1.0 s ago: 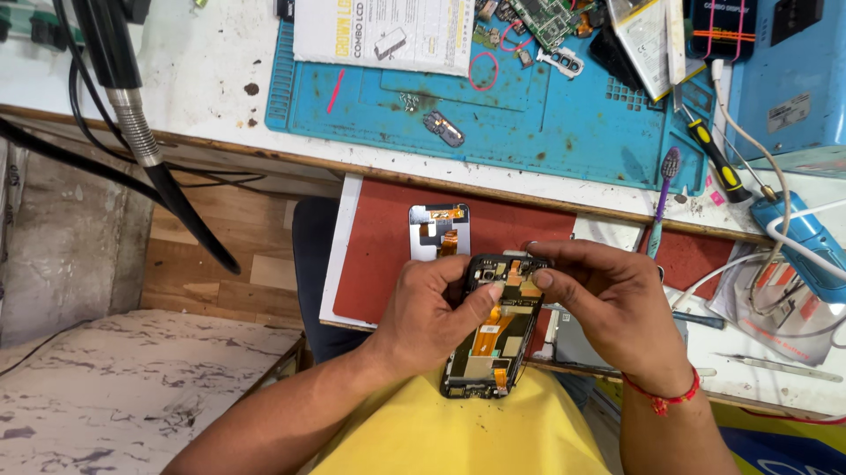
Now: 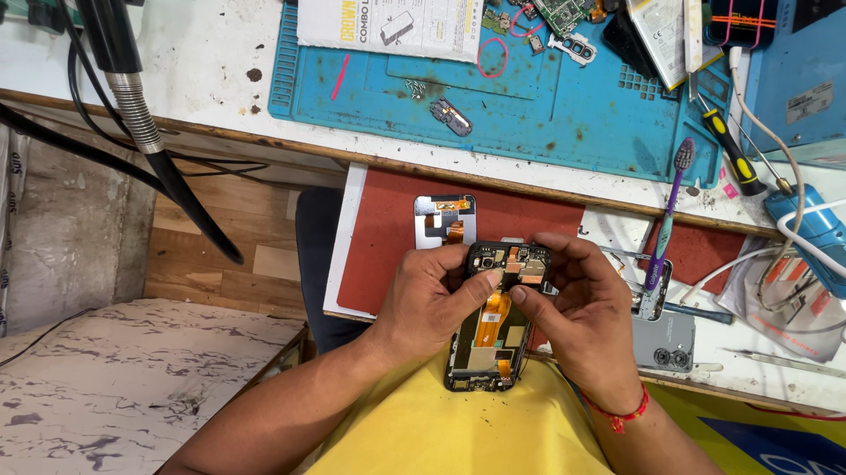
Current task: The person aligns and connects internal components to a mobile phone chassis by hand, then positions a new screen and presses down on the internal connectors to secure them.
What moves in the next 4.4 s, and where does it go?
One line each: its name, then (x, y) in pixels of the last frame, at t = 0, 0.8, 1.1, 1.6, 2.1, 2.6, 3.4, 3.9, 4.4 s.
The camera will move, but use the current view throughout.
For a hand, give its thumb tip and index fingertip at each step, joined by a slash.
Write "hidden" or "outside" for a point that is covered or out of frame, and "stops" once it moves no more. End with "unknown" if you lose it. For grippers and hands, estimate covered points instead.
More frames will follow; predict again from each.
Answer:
open black phone chassis: (496, 317) (505, 311) (508, 323) (511, 331) (500, 311) (502, 311) (489, 327) (470, 334) (467, 332)
left hand: (496, 277)/(507, 272) (502, 274)/(511, 274) (514, 286)/(509, 296) (520, 299)/(498, 315) (490, 270)/(500, 272) (492, 276)/(504, 273) (472, 258)/(495, 254) (480, 257)/(518, 271) (481, 262)/(518, 276)
right hand: (518, 292)/(535, 238) (543, 287)/(552, 228) (535, 273)/(534, 239) (534, 274)/(560, 228) (520, 306)/(532, 277) (516, 303)/(524, 295) (540, 298)/(560, 265) (521, 301)/(553, 260) (515, 299)/(554, 257)

